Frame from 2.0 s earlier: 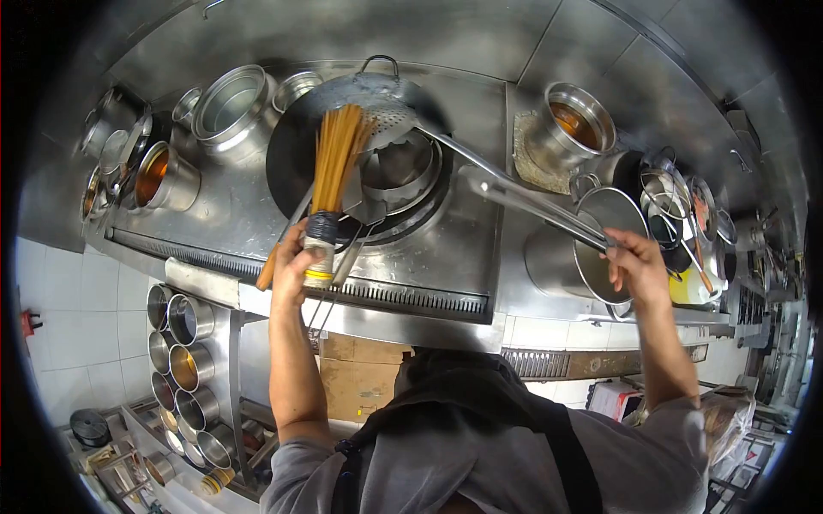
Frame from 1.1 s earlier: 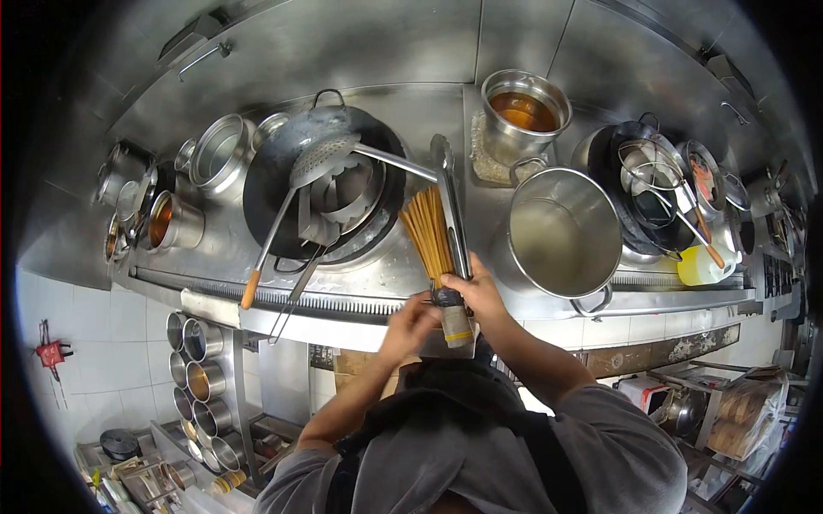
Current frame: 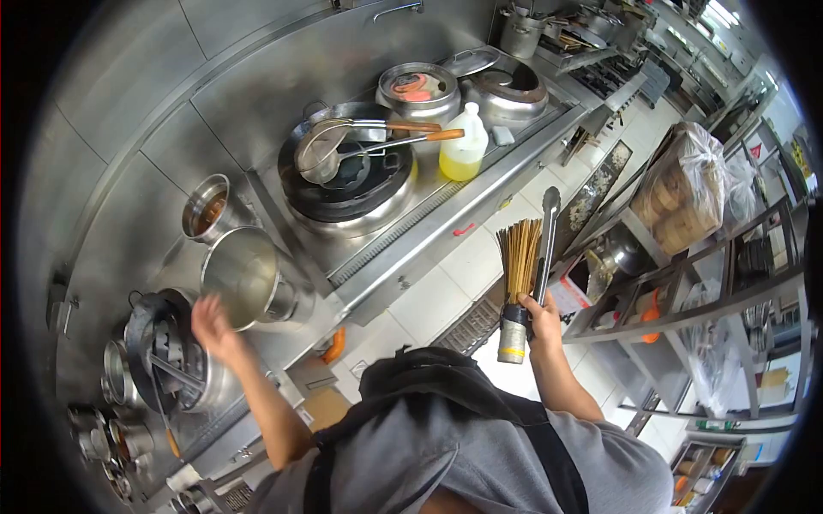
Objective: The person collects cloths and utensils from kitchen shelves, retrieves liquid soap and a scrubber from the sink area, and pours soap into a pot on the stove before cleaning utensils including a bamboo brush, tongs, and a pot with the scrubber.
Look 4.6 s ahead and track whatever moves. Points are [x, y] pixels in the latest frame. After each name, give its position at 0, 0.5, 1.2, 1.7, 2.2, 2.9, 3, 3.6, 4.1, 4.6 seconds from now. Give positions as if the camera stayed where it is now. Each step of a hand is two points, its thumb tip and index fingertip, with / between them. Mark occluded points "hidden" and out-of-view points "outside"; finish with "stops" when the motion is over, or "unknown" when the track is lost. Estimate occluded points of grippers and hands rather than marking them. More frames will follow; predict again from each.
bamboo wok brush: [518, 285] [534, 153] [448, 64] [418, 83] stops
metal tongs: [547, 251] [554, 126] [513, 64] [487, 68] [470, 75] [424, 76] [420, 80] [427, 71] [455, 76] [465, 67]
blue-grey scrubbing sponge: [503, 135] [503, 135] [503, 135] [503, 135] [503, 135] [446, 67] [430, 77] [442, 72] [448, 55] [447, 54]
left hand: [220, 315]/[204, 305] [516, 185]/[510, 172] [460, 72]/[439, 67] [459, 63]/[452, 67] [459, 68]/[461, 70] [434, 76]/[421, 77] [428, 79]/[414, 81] [420, 65]/[421, 67] [449, 70]/[445, 76] [478, 67]/[462, 71]
right hand: [521, 296]/[526, 280] [540, 159]/[542, 153] [523, 84]/[523, 84] [505, 76]/[500, 79] [500, 64]/[492, 65] [453, 66]/[450, 61] [437, 74]/[432, 69] [442, 65]/[438, 68] [449, 51]/[446, 51] [447, 48]/[445, 49]

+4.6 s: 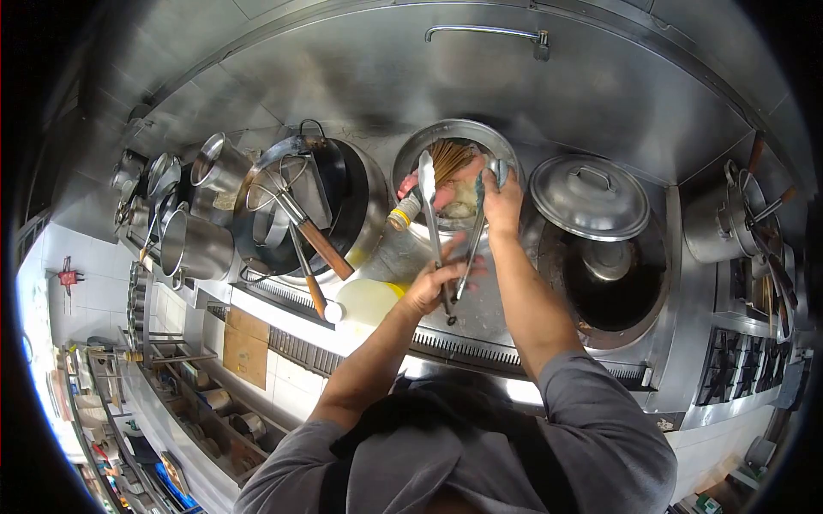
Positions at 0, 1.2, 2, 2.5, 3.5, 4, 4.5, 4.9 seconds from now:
metal tongs: [453, 238] [403, 188] [454, 194] [463, 233] [455, 214] [463, 226] [493, 318] [470, 322]
blue-grey scrubbing sponge: [491, 177] [465, 196] [488, 250] [481, 183] [484, 264] [485, 284] [521, 355] [511, 221]
left hand: [460, 262]/[457, 234] [417, 185]/[421, 195] [480, 203]/[477, 208] [473, 254]/[457, 246] [457, 190]/[469, 192] [484, 219]/[484, 221] [443, 180]/[426, 169] [446, 166]/[442, 160]
right hand: [485, 171]/[495, 165] [465, 198]/[466, 180] [489, 240]/[487, 250] [464, 186]/[479, 185] [474, 261]/[475, 264] [465, 292]/[478, 279] [512, 357]/[528, 342] [500, 224]/[511, 203]

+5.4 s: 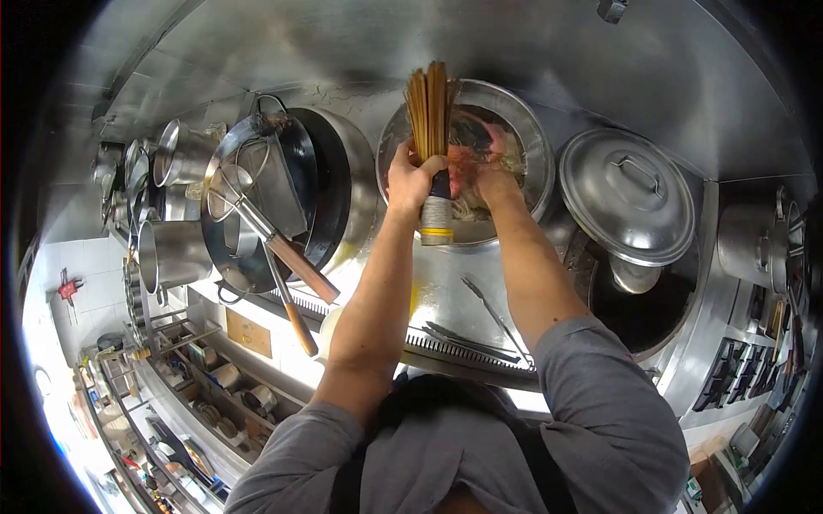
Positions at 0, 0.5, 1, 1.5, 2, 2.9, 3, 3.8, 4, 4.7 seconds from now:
bamboo wok brush: [433, 152] [461, 150] [422, 150] [484, 229] [473, 269] [433, 215] [415, 180] [428, 116] [436, 130] [489, 294]
blue-grey scrubbing sponge: [497, 232] [459, 212] [473, 283] [504, 264] [532, 178] [509, 130] [519, 120] [488, 187] [491, 226] [507, 236]
left hand: [439, 160]/[427, 149] [477, 149]/[466, 150] [406, 135]/[449, 130] [483, 226]/[494, 223] [483, 287]/[478, 248] [453, 216]/[452, 203] [436, 181]/[432, 170] [449, 122]/[453, 122] [445, 124]/[454, 126] [495, 275]/[498, 276]
right hand: [477, 171]/[474, 165] [461, 217]/[470, 190] [500, 253]/[484, 234] [508, 265]/[518, 236] [496, 175]/[522, 151] [497, 121]/[508, 119] [500, 119]/[509, 119] [487, 184]/[496, 170] [535, 185]/[516, 177] [498, 230]/[510, 223]

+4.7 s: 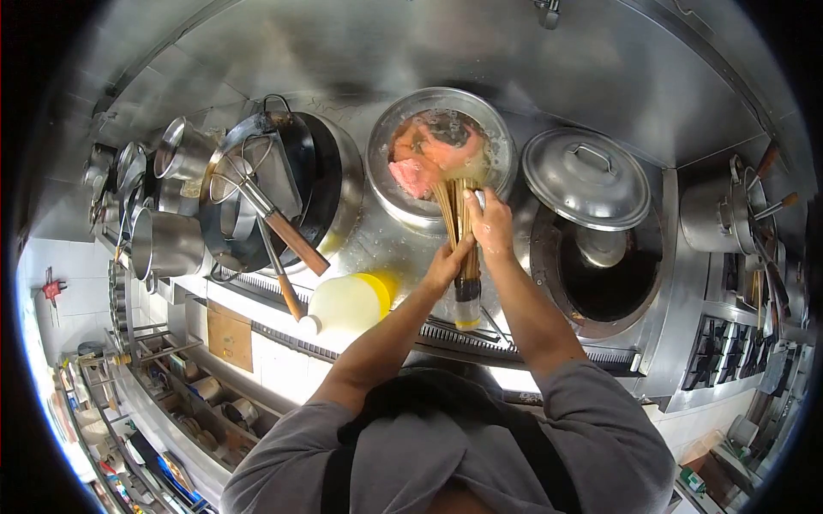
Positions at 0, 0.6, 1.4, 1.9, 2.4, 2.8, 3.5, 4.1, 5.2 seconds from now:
bamboo wok brush: [464, 251] [452, 285] [471, 294] [460, 301] [449, 291] [475, 271] [459, 272] [455, 285] [448, 282]
blue-grey scrubbing sponge: [477, 200] [448, 167] [515, 264] [480, 250] [498, 237] [492, 262] [497, 257] hidden [475, 298]
left hand: [469, 236]/[472, 243] [446, 268]/[440, 266] [463, 262]/[471, 256] [463, 257]/[481, 264] [439, 227]/[464, 247] [491, 221]/[499, 233] [459, 283]/[468, 286] [461, 294]/[462, 304] [461, 306]/[457, 286]
right hand: [469, 193]/[479, 192] [452, 174]/[448, 146] [511, 258]/[509, 253] [482, 236]/[478, 237] [503, 226]/[499, 220] [478, 254]/[492, 239] [501, 239]/[501, 230] [524, 221]/[531, 208] [475, 306]/[485, 292]

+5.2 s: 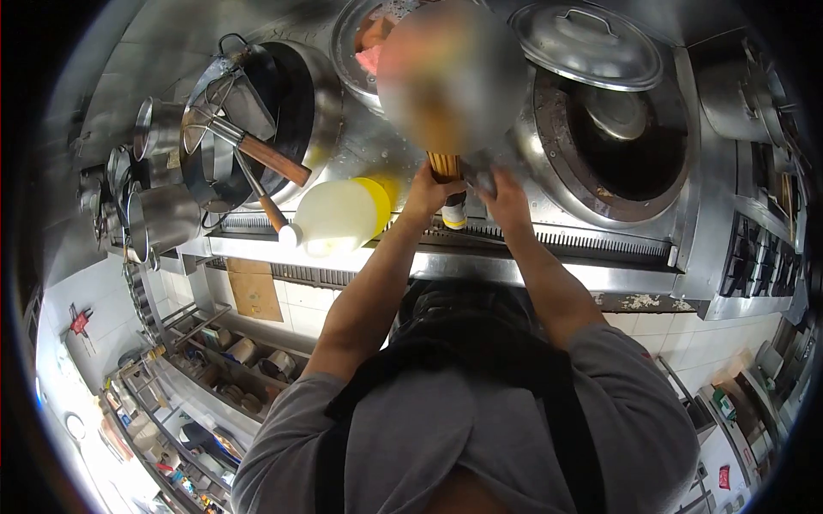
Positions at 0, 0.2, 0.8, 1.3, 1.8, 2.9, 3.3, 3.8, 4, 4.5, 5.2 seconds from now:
bamboo wok brush: [444, 161] [436, 164] [467, 179] [467, 179] hidden hidden hidden hidden hidden hidden hidden
blue-grey scrubbing sponge: [482, 180] [492, 200] [514, 209] [575, 288] [660, 383] [695, 422] [723, 404] [771, 406] [773, 400] [764, 417] [753, 411]
plastic jug of yellow soap: [338, 216] [338, 216] [338, 216] [350, 213] [620, 301] [753, 367] [760, 364] [758, 382] [758, 383] [762, 393] [781, 346]
left hand: [465, 187]/[456, 166] [456, 186]/[437, 172] [382, 270]/[381, 261] [328, 221]/[328, 220] [649, 358]/[644, 344] [762, 390]/[762, 380] [767, 385]/[767, 378] [765, 396]/[765, 391] [762, 399]/[764, 392] [763, 408]/[765, 401] [786, 353]/[786, 350]
right hand: [483, 188]/[493, 172] [492, 209]/[491, 199] [511, 210]/[518, 188] [591, 284]/[591, 274] [669, 381]/[671, 376] [698, 420]/[698, 422] [721, 407]/[725, 403] [766, 410]/[768, 407] [764, 407]/[766, 404] [765, 415]/[764, 416] [753, 409]/[753, 411]

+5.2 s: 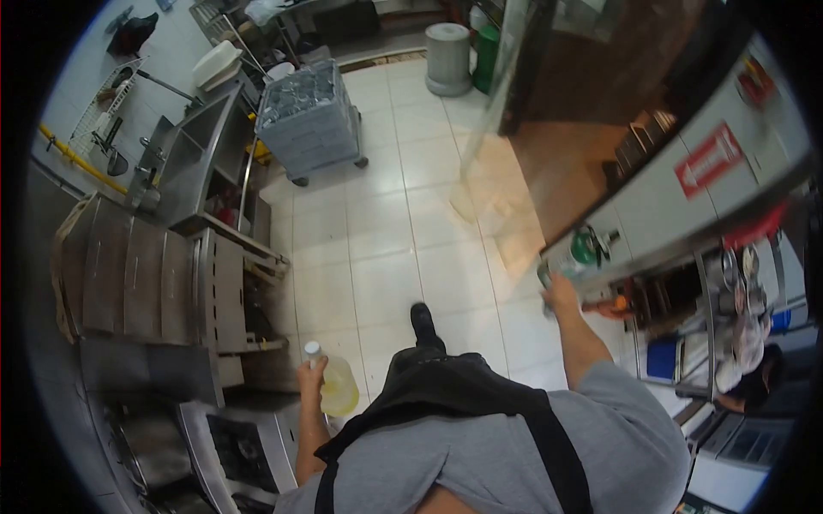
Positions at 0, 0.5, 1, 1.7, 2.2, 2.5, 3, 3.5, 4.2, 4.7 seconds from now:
blue-grey scrubbing sponge: [545, 279] [522, 239] [460, 62] [462, 58] outside [454, 6] [446, 6] [451, 10] hidden hidden
plastic jug of yellow soap: [333, 384] [345, 207] [340, 122] [373, 25] [377, 16] [389, 22] [424, 41] [469, 53] [477, 54] [477, 54]
left hand: [326, 357]/[322, 365] [337, 176]/[333, 186] [342, 104]/[338, 110] [371, 14]/[369, 18] [380, 5]/[376, 8] [393, 12]/[388, 16] [424, 33]/[423, 35] [465, 41]/[465, 46] [466, 3]/[467, 7] [413, 24]/[413, 28]
right hand: [541, 294]/[548, 277] [518, 239]/[523, 237] [457, 58]/[462, 58] [463, 55]/[469, 58] outside [455, 5]/[462, 6] [448, 3]/[454, 6] [452, 8]/[458, 10] outside/[457, 0] [428, 11]/[430, 15]

